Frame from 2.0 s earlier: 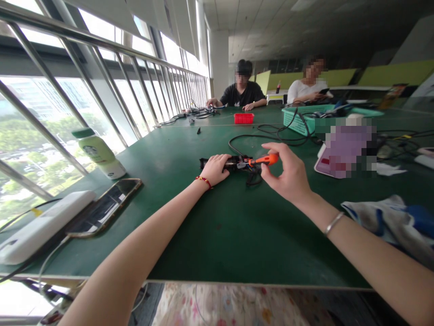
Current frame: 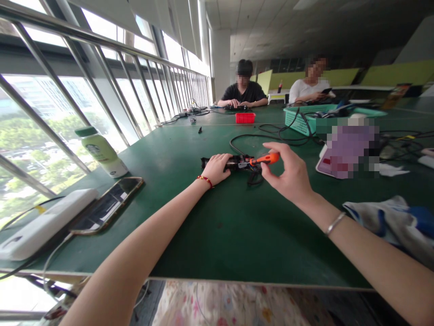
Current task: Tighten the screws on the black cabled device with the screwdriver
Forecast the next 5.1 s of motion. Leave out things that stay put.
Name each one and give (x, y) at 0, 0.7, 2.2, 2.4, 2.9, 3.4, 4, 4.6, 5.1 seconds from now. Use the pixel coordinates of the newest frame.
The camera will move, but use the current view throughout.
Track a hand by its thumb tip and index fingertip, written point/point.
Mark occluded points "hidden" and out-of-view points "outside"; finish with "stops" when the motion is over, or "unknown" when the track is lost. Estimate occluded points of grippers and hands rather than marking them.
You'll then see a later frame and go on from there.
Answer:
right hand: (264, 166)/(262, 148) (262, 166)/(259, 158) (263, 167)/(261, 150) (261, 167)/(258, 156) (261, 167)/(258, 157) (263, 168)/(260, 148) (261, 167)/(259, 154) stops

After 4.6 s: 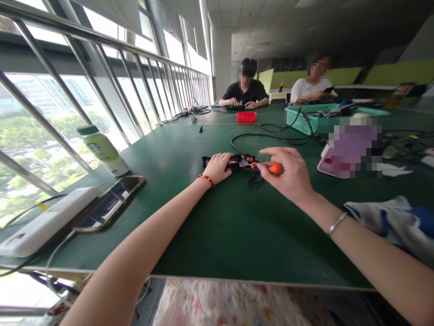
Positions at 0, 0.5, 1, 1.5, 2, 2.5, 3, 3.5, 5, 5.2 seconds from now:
right hand: (261, 165)/(259, 155) (261, 166)/(260, 156) (264, 164)/(263, 150) (263, 166)/(261, 151) (264, 165)/(261, 152) (263, 165)/(260, 154) (262, 167)/(258, 158) (259, 168)/(257, 163) (259, 169)/(257, 164) (263, 167)/(259, 149)

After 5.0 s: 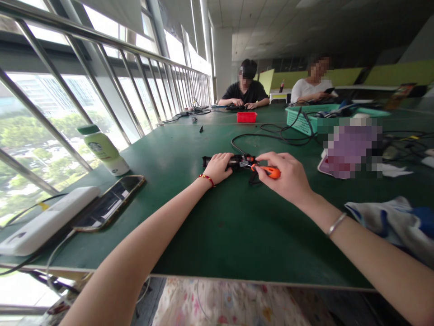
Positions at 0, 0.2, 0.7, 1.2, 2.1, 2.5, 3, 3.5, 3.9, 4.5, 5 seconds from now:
orange and black screwdriver: (261, 169) (260, 160) (261, 162) (262, 164) (261, 170) (269, 168) (268, 167) (267, 168) (267, 167) (263, 161) (264, 150)
right hand: (259, 169)/(258, 164) (264, 167)/(260, 149) (263, 167)/(259, 151) (262, 168)/(258, 155) (261, 172)/(259, 172) (269, 166)/(268, 170) (269, 165)/(268, 169) (268, 166)/(267, 169) (268, 165)/(267, 168) (260, 161)/(260, 166) (260, 142)/(265, 150)

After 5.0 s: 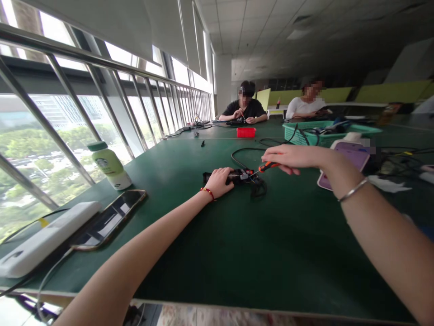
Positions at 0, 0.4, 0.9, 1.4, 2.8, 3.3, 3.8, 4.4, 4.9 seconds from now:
right hand: (262, 159)/(266, 166) (271, 167)/(269, 166) (273, 163)/(270, 159) (274, 164)/(284, 170) (280, 167)/(278, 163) (277, 166)/(273, 162) (267, 165)/(267, 165) (264, 163)/(265, 160) (260, 151)/(268, 162)

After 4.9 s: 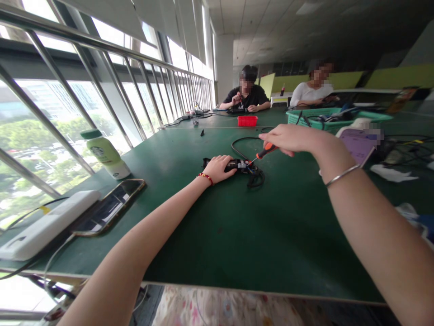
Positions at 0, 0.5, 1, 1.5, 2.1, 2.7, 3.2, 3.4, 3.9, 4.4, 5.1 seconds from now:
right hand: (258, 138)/(267, 151) (259, 143)/(266, 151) (259, 148)/(265, 153) (259, 150)/(264, 154) (256, 145)/(264, 154) (254, 138)/(258, 149) (261, 148)/(261, 149) (260, 147)/(264, 153) (259, 148)/(264, 156) (258, 150)/(264, 156) (264, 155)/(260, 152)

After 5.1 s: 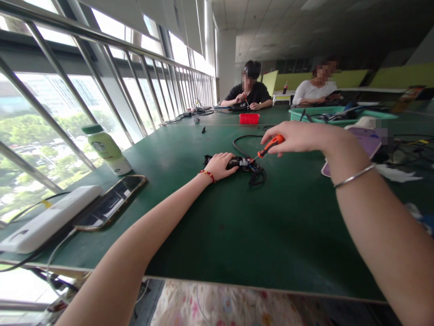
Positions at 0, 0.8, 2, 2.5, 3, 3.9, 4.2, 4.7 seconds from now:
orange and black screwdriver: (265, 149) (264, 153) (266, 152) (266, 153) (265, 150) (250, 149) (248, 169) (248, 170)
black cabled device: (231, 162) (232, 162) (231, 163) (231, 162) (230, 163) (180, 163) (161, 157) (165, 156)
left hand: (237, 168)/(235, 161) (238, 168)/(235, 161) (237, 168)/(235, 161) (238, 168)/(234, 161) (232, 171)/(234, 160) (186, 167)/(179, 167) (164, 162)/(157, 156) (166, 158)/(165, 150)
right hand: (267, 152)/(262, 149) (258, 150)/(262, 155) (272, 155)/(262, 149) (265, 155)/(261, 150) (269, 152)/(261, 146) (247, 151)/(243, 149) (250, 175)/(245, 175) (250, 175)/(245, 174)

